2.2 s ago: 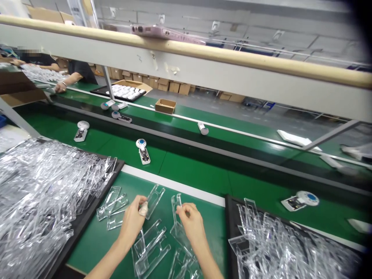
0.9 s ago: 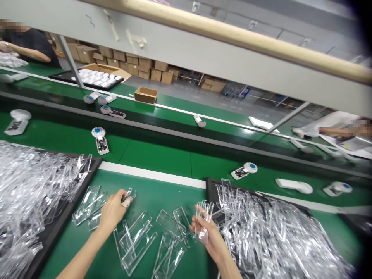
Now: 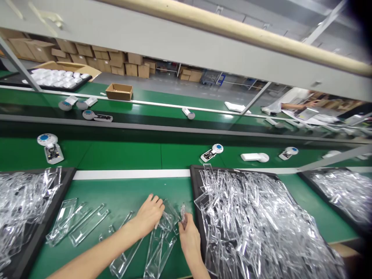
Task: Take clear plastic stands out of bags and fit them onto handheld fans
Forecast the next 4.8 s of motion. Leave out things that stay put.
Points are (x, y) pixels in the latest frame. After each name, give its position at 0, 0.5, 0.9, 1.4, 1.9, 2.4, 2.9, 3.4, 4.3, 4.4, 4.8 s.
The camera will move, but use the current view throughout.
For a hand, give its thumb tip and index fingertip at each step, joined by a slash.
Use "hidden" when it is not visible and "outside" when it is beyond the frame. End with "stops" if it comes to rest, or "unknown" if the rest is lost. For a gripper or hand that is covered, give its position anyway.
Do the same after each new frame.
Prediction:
white handheld fan with blue center: (212, 153) (212, 153) (212, 153) (212, 153) (212, 153) (212, 153) (181, 142) (183, 150) (143, 182) (145, 184) (148, 173)
bunch of clear plastic stands: (184, 216) (179, 203) (192, 196) (171, 201) (194, 198) hidden hidden hidden hidden hidden hidden
clear plastic stand: hidden hidden hidden hidden hidden hidden hidden (190, 176) (159, 186) (161, 190) (156, 184)
left hand: (158, 212)/(162, 211) (157, 214)/(165, 212) (160, 200)/(162, 193) (166, 219)/(168, 193) (179, 210)/(173, 190) (170, 161)/(163, 154) (184, 152)/(180, 144) (179, 144)/(172, 140) (157, 174)/(157, 170) (157, 175)/(155, 169) (153, 167)/(152, 166)
right hand: (181, 222)/(182, 216) (177, 210)/(176, 204) (185, 195)/(183, 194) (168, 197)/(165, 193) (192, 188)/(190, 191) (227, 187)/(235, 184) unknown

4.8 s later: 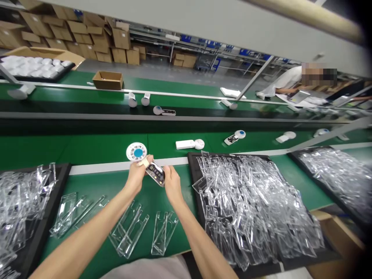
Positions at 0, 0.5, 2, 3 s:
white handheld fan with blue center: (146, 164) (131, 133) stops
white handheld fan with blue center: (190, 144) (190, 144) (192, 146) (158, 173)
clear plastic stand: hidden hidden (195, 171) (169, 177)
left hand: (151, 157)/(150, 156) (128, 173)/(124, 158) (175, 129)/(175, 131) (163, 165)/(161, 162)
right hand: (170, 167)/(164, 175) (160, 218)/(161, 196) (196, 173)/(195, 167) (178, 166)/(171, 162)

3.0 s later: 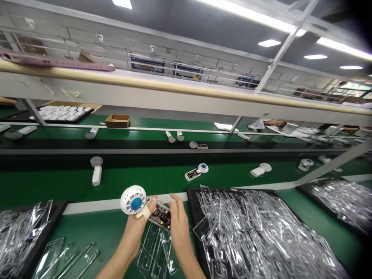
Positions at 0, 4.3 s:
white handheld fan with blue center: (148, 209) (47, 177)
left hand: (156, 201)/(155, 197) (78, 259)/(69, 242)

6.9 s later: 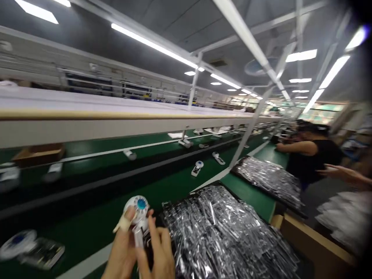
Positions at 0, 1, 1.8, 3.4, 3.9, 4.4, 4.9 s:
white handheld fan with blue center: (138, 227) (130, 240) (127, 237) (2, 256) stops
white handheld fan with blue center: (198, 168) (198, 168) (198, 168) (198, 168) (167, 177) (131, 205) hidden
clear plastic stand: hidden (136, 254) outside hidden hidden hidden hidden
left hand: (136, 208)/(140, 205) (73, 234)/(91, 219) (106, 250)/(115, 232) (151, 183)/(147, 181) (163, 189)/(158, 183) (105, 199)/(104, 199) outside

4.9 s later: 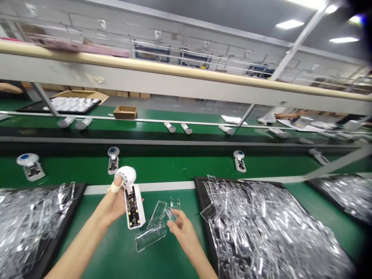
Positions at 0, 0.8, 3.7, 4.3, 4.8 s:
white handheld fan with blue center: (132, 197) (138, 199) (97, 167) stops
white handheld fan with blue center: (239, 160) (239, 160) (203, 175) (179, 184) (165, 191)
clear plastic stand: (171, 216) (146, 208) hidden hidden hidden
clear plastic stand: hidden hidden (211, 188) (182, 196) (173, 202)
left hand: (126, 176)/(132, 176) (138, 190)/(143, 184) (206, 157)/(200, 156) (184, 169)/(173, 164) (175, 185)/(176, 185)
right hand: (170, 221)/(171, 211) (147, 215)/(151, 194) (206, 190)/(211, 180) (180, 201)/(188, 184) (174, 207)/(175, 189)

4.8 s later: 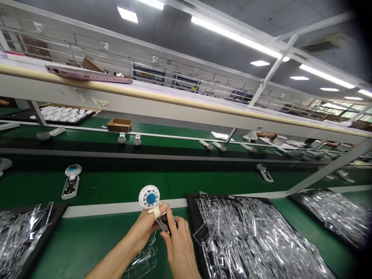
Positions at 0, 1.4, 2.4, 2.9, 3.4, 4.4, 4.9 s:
white handheld fan with blue center: (157, 210) (70, 181) (70, 181) (70, 181) (70, 181) (70, 181) hidden
bunch of clear plastic stands: (143, 260) (140, 259) (147, 269) (148, 266) (153, 256) (155, 240) (160, 242)
left hand: (167, 204)/(168, 204) (136, 246)/(139, 238) (143, 261)/(142, 253) (154, 260)/(153, 269) outside/(159, 258) (157, 217)/(154, 219) (147, 220)/(141, 212)
right hand: (166, 229)/(167, 208) (166, 226)/(160, 222) outside/(161, 264) (147, 272)/(148, 260) (153, 257)/(146, 261) (156, 260)/(161, 226) (175, 244)/(174, 222)

